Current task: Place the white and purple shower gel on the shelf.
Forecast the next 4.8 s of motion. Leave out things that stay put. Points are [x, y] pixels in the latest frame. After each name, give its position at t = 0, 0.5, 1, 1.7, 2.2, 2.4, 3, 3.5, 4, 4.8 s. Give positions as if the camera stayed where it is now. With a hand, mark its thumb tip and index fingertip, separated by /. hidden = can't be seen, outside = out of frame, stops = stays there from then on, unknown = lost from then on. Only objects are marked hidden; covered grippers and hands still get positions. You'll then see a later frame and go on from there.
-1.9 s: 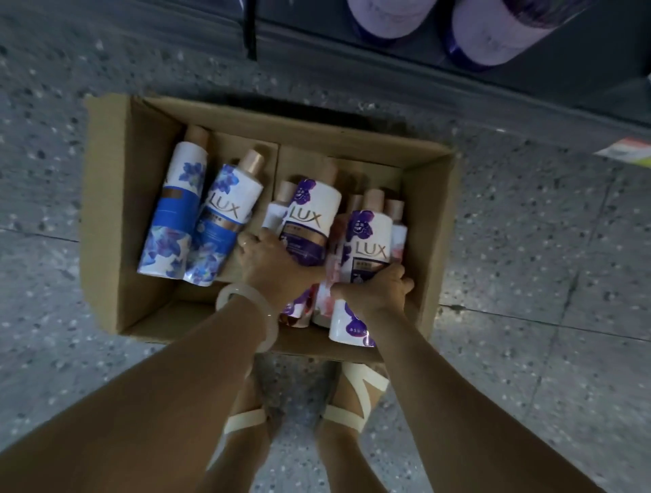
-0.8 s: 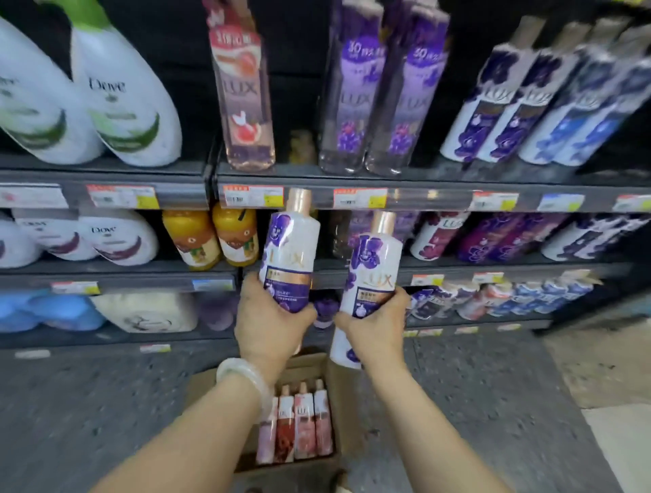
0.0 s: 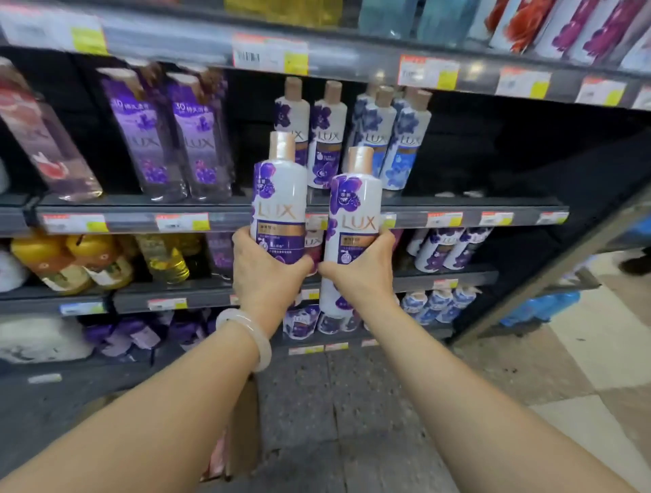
white and purple LUX bottle: [280, 213] [280, 184] [279, 161] [278, 156] [282, 135] [285, 137] [293, 146] stops
white and purple LUX bottle: [350, 232] [346, 197] [346, 149] [342, 149] [342, 147] [344, 147] [344, 147] [343, 144] [342, 145] [341, 149]
left hand: [311, 251]/[259, 228] [304, 220]/[267, 201] [303, 197]/[268, 178] [302, 191]/[267, 172] [305, 163]/[268, 147] [308, 165]/[268, 149] [314, 187]/[278, 166] [312, 185]/[279, 164] [312, 186]/[278, 163] [309, 193]/[274, 161]
right hand: [315, 261]/[364, 231] [320, 222]/[353, 200] [317, 174]/[353, 154] [313, 173]/[352, 155] [312, 193]/[353, 168] [311, 191]/[350, 168] [313, 191]/[349, 169] [313, 189]/[347, 168] [313, 190]/[345, 169] [314, 195]/[346, 168]

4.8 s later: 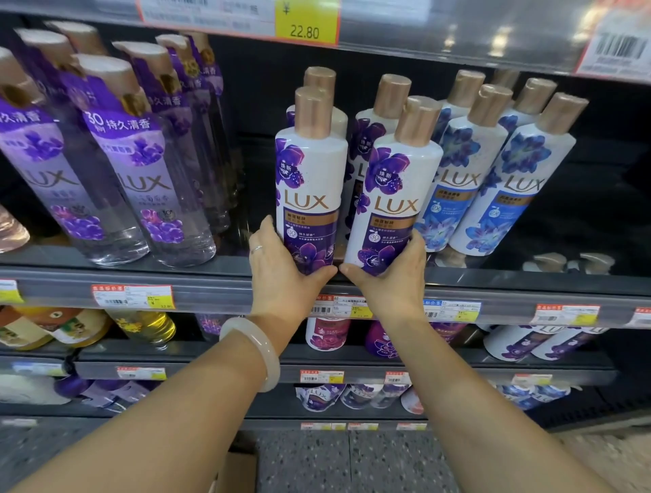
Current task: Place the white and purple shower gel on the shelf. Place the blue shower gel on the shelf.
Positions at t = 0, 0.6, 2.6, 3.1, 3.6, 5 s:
left hand: [334, 265]/[283, 211] [272, 376]/[245, 331] outside outside outside outside
right hand: [343, 267]/[399, 224] [278, 372]/[285, 327] outside unknown

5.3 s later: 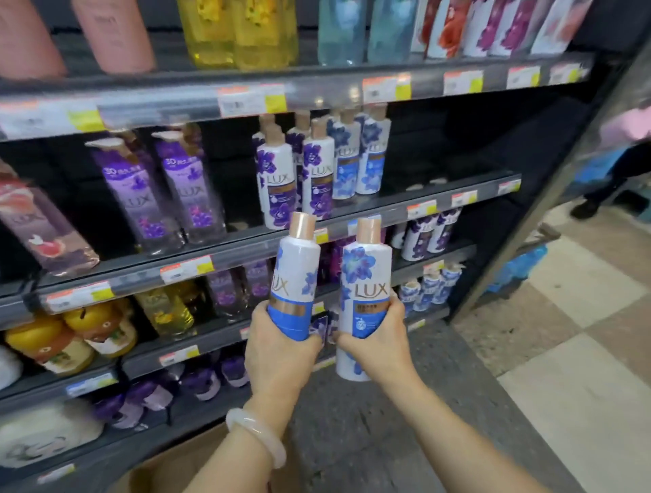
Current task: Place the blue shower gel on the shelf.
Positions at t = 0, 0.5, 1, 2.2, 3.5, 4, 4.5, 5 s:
white and blue LUX bottle: [292, 290] [397, 222] [378, 178] [366, 170] [348, 163] stops
white and blue LUX bottle: [363, 300] [456, 238] [414, 181] [381, 159] stops
left hand: [317, 331]/[281, 305] [405, 265]/[377, 248] [386, 216]/[365, 204] [378, 202]/[355, 194] [365, 197]/[335, 191] [359, 204]/[333, 198] [301, 203]/[251, 201] [297, 200]/[263, 190]
right hand: [335, 333]/[372, 302] [423, 271]/[448, 242] [392, 215]/[410, 192] [363, 188]/[381, 166] [370, 205]/[381, 176] [373, 203]/[384, 175] [318, 212]/[330, 184] [297, 197]/[321, 181]

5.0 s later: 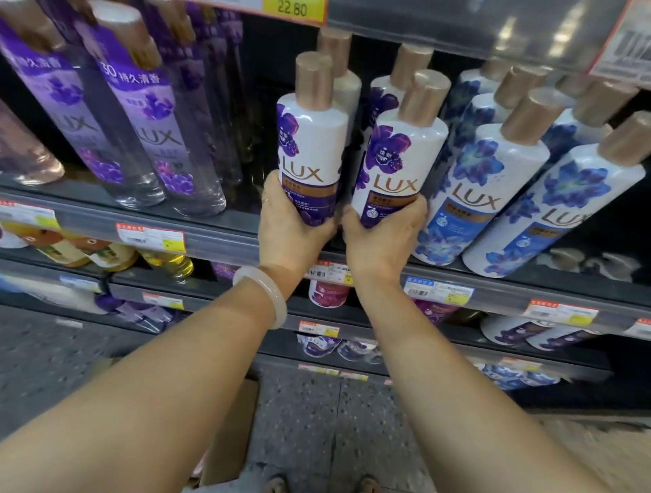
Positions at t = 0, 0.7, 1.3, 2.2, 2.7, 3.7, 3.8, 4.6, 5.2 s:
white and purple LUX bottle: [395, 171] [384, 176] [387, 176] [386, 173] [391, 176] [381, 176] stops
white and blue LUX bottle: [476, 191] [476, 191] [476, 191] [476, 191] [476, 191] [461, 189] [461, 188] [464, 217] [464, 217]
white and blue LUX bottle: [554, 205] [554, 205] [554, 205] [554, 205] [554, 205] [557, 204] [557, 203] [543, 215] hidden
left hand: [343, 212]/[296, 172] [285, 219]/[256, 171] [302, 197]/[271, 170] [327, 226]/[285, 167] [331, 218]/[299, 175] [472, 244]/[428, 198] [470, 244]/[431, 202] [238, 255]/[193, 241] [156, 184]/[106, 141]
right hand: [348, 204]/[406, 192] [334, 240]/[409, 206] [344, 254]/[403, 221] [324, 235]/[391, 201] [338, 227]/[390, 202] [470, 244]/[534, 224] [473, 245]/[533, 224] [288, 302]/[309, 264] [149, 182]/[219, 164]

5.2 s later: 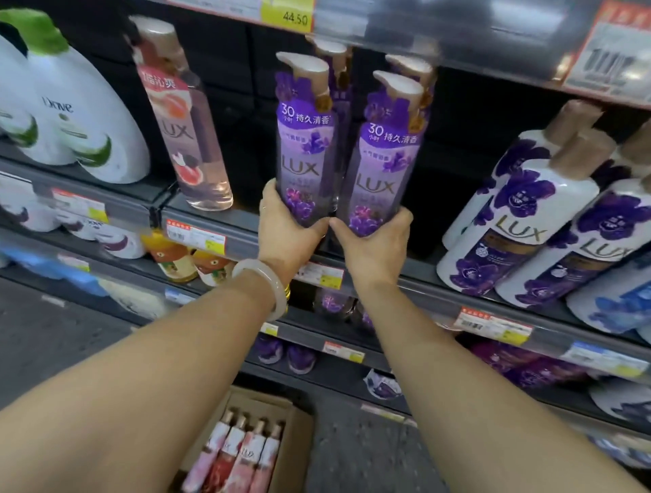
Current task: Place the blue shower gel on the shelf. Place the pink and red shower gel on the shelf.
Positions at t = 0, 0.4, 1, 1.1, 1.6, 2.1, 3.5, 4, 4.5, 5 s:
pale pink LUX bottle: [207, 453] [207, 453] [207, 453] [207, 453] [207, 453] [207, 453] [187, 433] [179, 405] [153, 361] [232, 441]
white and red LUX bottle: [226, 456] [226, 456] [226, 456] [226, 456] [226, 456] [226, 456] [216, 442] [217, 429] [213, 409] outside
left hand: [333, 222]/[291, 178] [329, 225]/[291, 185] [288, 310]/[253, 271] [265, 354]/[238, 318] [139, 454]/[121, 424] [160, 478]/[156, 460] [194, 450]/[177, 436] [189, 431]/[174, 413] [153, 415]/[133, 391] outside/[196, 442]
right hand: [328, 219]/[387, 207] [335, 224]/[389, 211] [321, 313]/[340, 280] [300, 348]/[312, 312] [218, 419]/[233, 404] [216, 484]/[232, 471] [197, 451]/[230, 439] [190, 437]/[234, 421] [153, 425]/[225, 409] outside

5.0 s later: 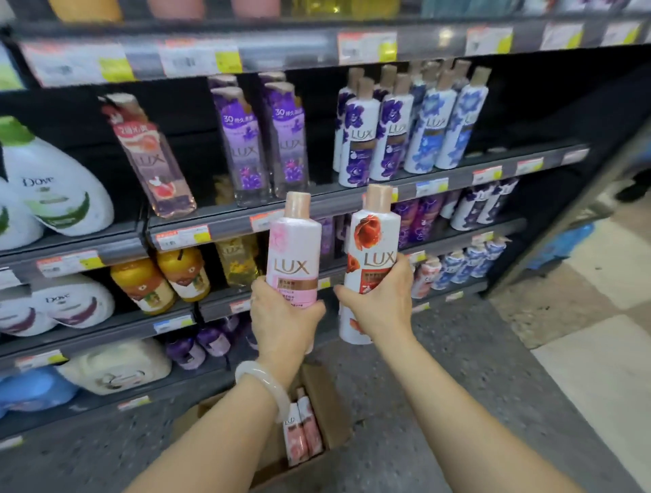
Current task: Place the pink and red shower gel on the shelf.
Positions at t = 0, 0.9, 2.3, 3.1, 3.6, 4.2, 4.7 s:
pale pink LUX bottle: [293, 269] [558, 185] [524, 112] [530, 112] [529, 114] [533, 115] [536, 113]
white and red LUX bottle: [368, 264] [631, 196] [562, 109] stops
left hand: [321, 300]/[277, 281] [583, 210]/[547, 196] [541, 125]/[520, 116] [549, 122]/[523, 115] [547, 131]/[520, 117] [550, 134]/[522, 121] [551, 133]/[526, 120]
right hand: [337, 286]/[382, 255] [604, 208]/[642, 188] [548, 118]/[572, 103] [549, 133]/[566, 119] stops

